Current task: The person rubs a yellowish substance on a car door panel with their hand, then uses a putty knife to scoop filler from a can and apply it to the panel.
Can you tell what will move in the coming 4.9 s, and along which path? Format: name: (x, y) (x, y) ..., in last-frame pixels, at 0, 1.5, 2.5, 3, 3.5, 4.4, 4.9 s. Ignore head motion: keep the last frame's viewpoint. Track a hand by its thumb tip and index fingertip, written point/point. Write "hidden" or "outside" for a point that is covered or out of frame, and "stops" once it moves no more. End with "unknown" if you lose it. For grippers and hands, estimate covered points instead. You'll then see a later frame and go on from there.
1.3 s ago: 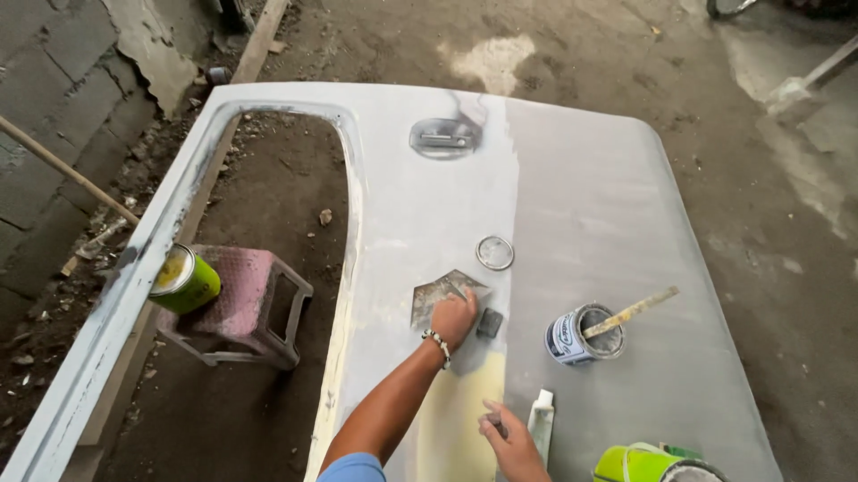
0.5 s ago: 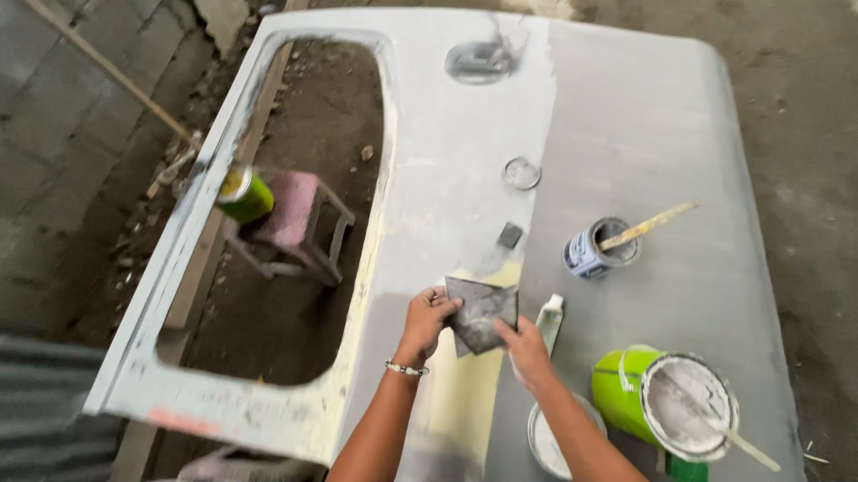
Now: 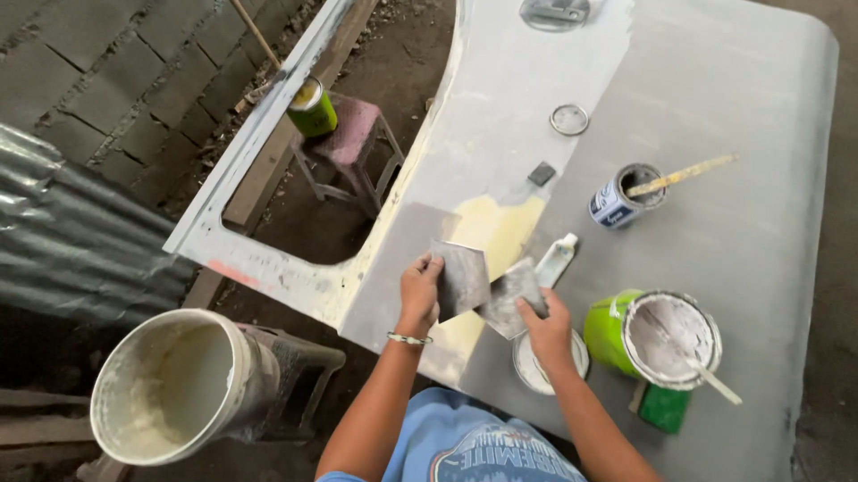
square metal putty scraper: (460, 280) (398, 347) (359, 335) (347, 375) (327, 368) (328, 402) (338, 364)
square metal putty scraper: (511, 300) hidden (302, 421) (323, 350) (305, 402) (376, 344) (397, 366)
left hand: (438, 258)/(439, 251) (377, 340)/(408, 330) (359, 329)/(379, 332) (352, 347)/(370, 354) (346, 362)/(355, 368) (346, 385)/(369, 390) (322, 331)/(336, 335)
right hand: (522, 303)/(530, 294) (406, 378)/(386, 347) (322, 443)/(286, 435) (339, 381)/(309, 360) (326, 402)/(298, 391) (383, 340)/(388, 326) (404, 343)/(416, 345)

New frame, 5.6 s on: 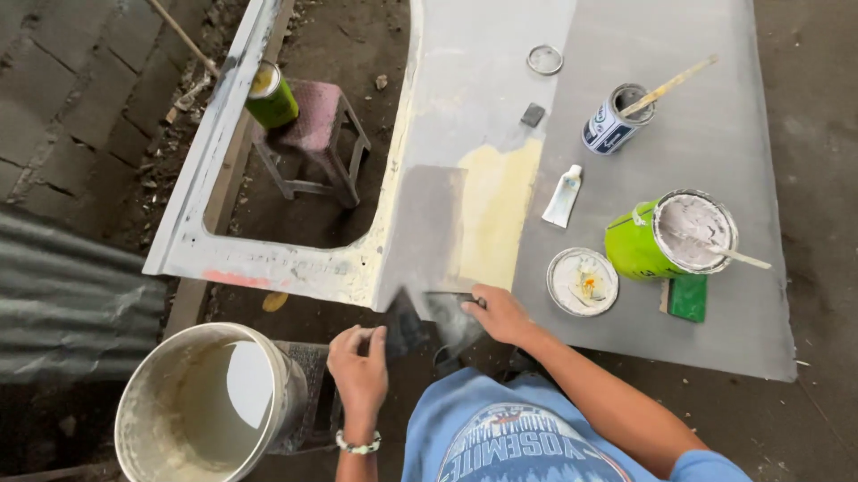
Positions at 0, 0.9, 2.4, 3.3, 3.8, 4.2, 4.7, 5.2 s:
square metal putty scraper: (402, 328) (490, 297) (705, 315) (666, 250) (685, 231) (682, 234) (677, 234) (673, 233)
square metal putty scraper: (453, 321) (607, 324) (760, 302) outside (831, 369) (855, 370) (856, 377) outside
long filler-coated stirring stick: (724, 252) (724, 252) (756, 238) (809, 235) (755, 268) (771, 265) (766, 271) (773, 262)
left hand: (380, 329)/(371, 336) (470, 280)/(475, 277) (708, 298)/(698, 296) (645, 226)/(653, 233) (654, 207)/(668, 211) (651, 209)/(666, 214) (645, 211)/(660, 219) (640, 210)/(654, 215)
right hand: (465, 309)/(476, 305) (634, 314)/(626, 305) (771, 245)/(755, 248) outside (818, 309)/(806, 296) (828, 316)/(815, 298) (811, 318)/(798, 296) (841, 324)/(819, 297)

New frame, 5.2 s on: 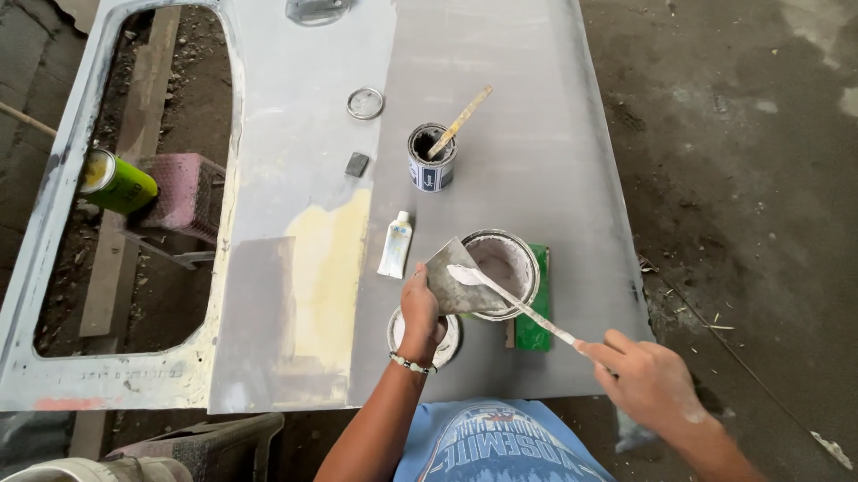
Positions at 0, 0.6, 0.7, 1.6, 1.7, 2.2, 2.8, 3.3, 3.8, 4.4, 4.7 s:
square metal putty scraper: (459, 280) (435, 284) (435, 284) (439, 281) (438, 278) (469, 273) (465, 292) (454, 287) (407, 313) (372, 362) (377, 372)
square metal putty scraper: (634, 427) (601, 364) (602, 342) (640, 371) (654, 376) (630, 394) (647, 401) (639, 378) (577, 410) (462, 407) (445, 352)
long filler-coated stirring stick: (526, 309) (540, 286) (530, 272) (547, 297) (552, 293) (539, 289) (535, 298) (548, 291) (501, 298) stops
left hand: (418, 265)/(439, 264) (396, 271)/(416, 267) (396, 273)/(415, 271) (401, 266)/(420, 262) (401, 264)/(421, 262) (429, 250)/(451, 252) (433, 261)/(453, 269) (420, 262)/(438, 267) (370, 287)/(393, 291) (343, 341)/(362, 341) (352, 346)/(372, 350)
right hand: (596, 366)/(575, 338) (562, 305)/(560, 299) (554, 287)/(551, 290) (587, 319)/(569, 311) (602, 323)/(582, 311) (594, 334)/(578, 316) (607, 352)/(573, 320) (591, 327)/(580, 290) (586, 336)/(564, 363) (465, 387)/(470, 376) (443, 358)/(447, 342)

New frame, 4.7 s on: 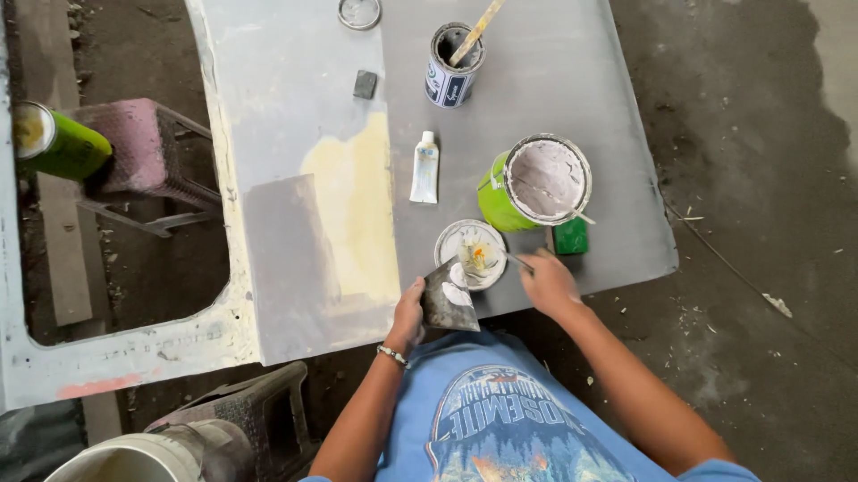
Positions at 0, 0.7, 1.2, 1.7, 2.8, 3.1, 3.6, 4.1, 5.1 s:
square metal putty scraper: (448, 299) (456, 304) (455, 300) (457, 296) (418, 277) (422, 285) (407, 301) (411, 303) (392, 304)
square metal putty scraper: (521, 265) (491, 255) (488, 260) (478, 265) (470, 305) (468, 288) (453, 287) (450, 281) (436, 281)
left hand: (419, 278)/(436, 279) (425, 285)/(441, 284) (425, 284)/(442, 283) (424, 283)/(441, 282) (402, 291)/(408, 262) (423, 313)/(418, 277) (415, 324)/(400, 288) (425, 338)/(408, 300) (395, 332)/(388, 294)
right hand: (523, 271)/(521, 256) (499, 266)/(493, 254) (498, 270)/(492, 257) (495, 276)/(487, 268) (476, 290)/(469, 276) (472, 274)/(463, 258) (454, 270)/(442, 258) (452, 260)/(437, 248) (439, 261)/(429, 243)

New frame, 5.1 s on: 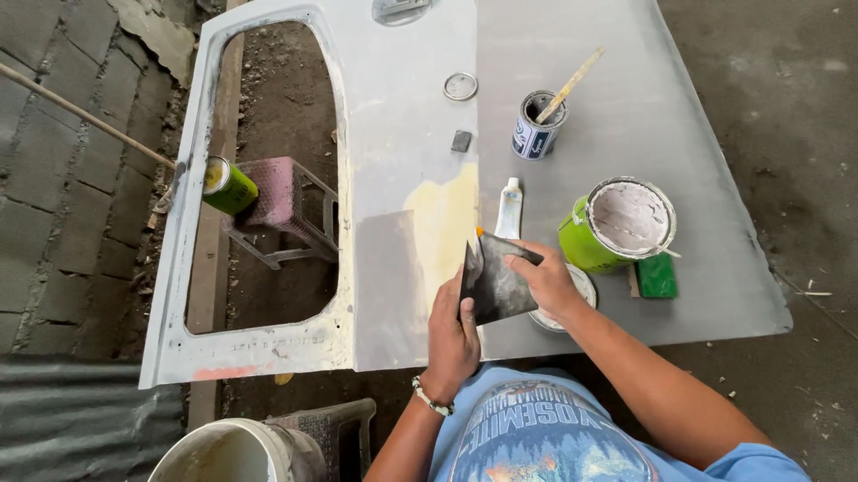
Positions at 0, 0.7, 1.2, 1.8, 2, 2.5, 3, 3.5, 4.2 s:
square metal putty scraper: (468, 273) (471, 277) (473, 282) (468, 285) (464, 292) (472, 276) (479, 259) (474, 258) (465, 265)
square metal putty scraper: (504, 278) (508, 270) (517, 256) (519, 237) (520, 229) (501, 233) (497, 240) (491, 264) (499, 267)
left hand: (469, 296)/(465, 265) (469, 300)/(470, 269) (467, 301)/(470, 272) (460, 301)/(468, 276) (440, 294)/(455, 291) (432, 271)/(454, 258) (436, 258)/(460, 245) (434, 260)/(457, 241) (421, 262)/(443, 251)
right hand: (508, 259)/(500, 245) (513, 253)/(505, 240) (523, 237)/(516, 225) (524, 220)/(514, 207) (527, 214)/(519, 201) (510, 231)/(498, 216) (507, 243)/(492, 229) (500, 264)/(483, 253) (511, 289)/(494, 255)

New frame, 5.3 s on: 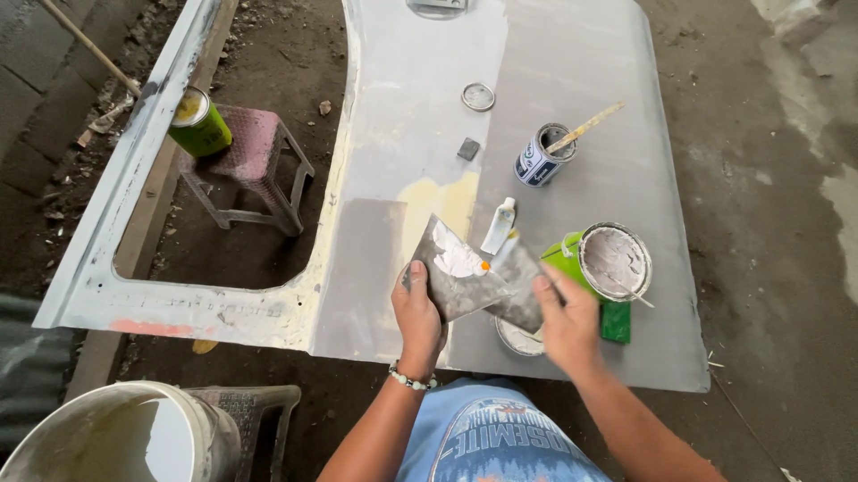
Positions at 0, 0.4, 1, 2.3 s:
square metal putty scraper: (453, 270) (453, 264) (492, 337) (447, 311)
square metal putty scraper: (520, 288) (508, 323) (563, 248) (527, 277)
left hand: (415, 264)/(434, 257) (412, 256)/(431, 251) (477, 300)/(502, 305) (439, 276)/(462, 279)
right hand: (540, 282)/(536, 265) (517, 320)/(509, 301) (596, 196)/(574, 209) (544, 250)/(523, 244)

